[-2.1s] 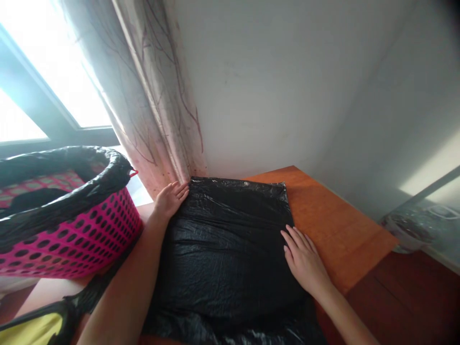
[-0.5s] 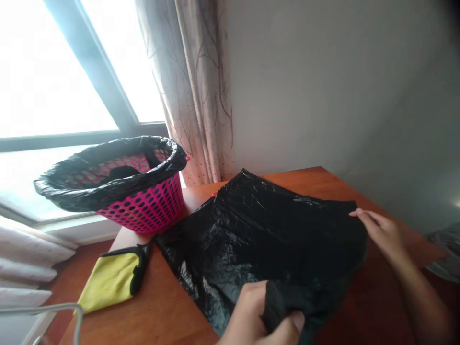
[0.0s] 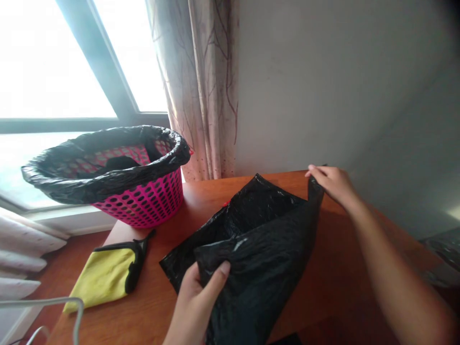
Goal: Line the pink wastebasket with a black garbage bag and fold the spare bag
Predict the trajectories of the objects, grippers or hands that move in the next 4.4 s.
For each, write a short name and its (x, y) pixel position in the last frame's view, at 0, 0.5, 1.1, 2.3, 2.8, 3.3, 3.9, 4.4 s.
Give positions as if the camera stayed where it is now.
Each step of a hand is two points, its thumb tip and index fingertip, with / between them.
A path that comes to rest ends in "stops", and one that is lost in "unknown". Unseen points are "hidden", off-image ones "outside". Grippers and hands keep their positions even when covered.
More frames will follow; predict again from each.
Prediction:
spare black garbage bag: (253, 257) (227, 252) (228, 253) (200, 258) (200, 260) (211, 258) (229, 253) (225, 253)
left hand: (226, 263)/(226, 258) (175, 259)/(170, 256) (176, 266)/(167, 257) unknown
right hand: (309, 168)/(306, 177) (245, 185)/(242, 180) (262, 181)/(259, 176) (231, 172)/(227, 169) (216, 186)/(216, 179) (225, 192)/(225, 184) (236, 190)/(236, 182) (251, 185)/(248, 178)

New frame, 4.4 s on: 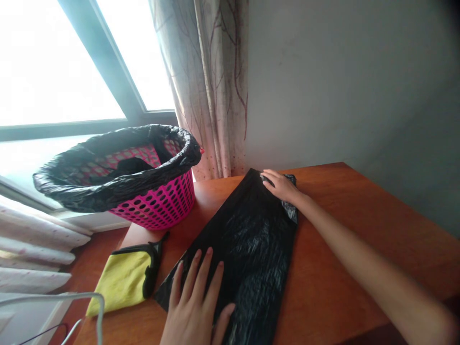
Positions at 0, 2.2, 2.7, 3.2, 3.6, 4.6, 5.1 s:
spare black garbage bag: (241, 254) (212, 256) (211, 257) (222, 245) (224, 247) (233, 231) (220, 242)
right hand: (264, 182)/(260, 174) (272, 174)/(264, 164) (259, 185)/(255, 176) (237, 201)/(235, 191) (233, 204)/(232, 193) (261, 171)/(260, 168) (237, 258)/(226, 259)

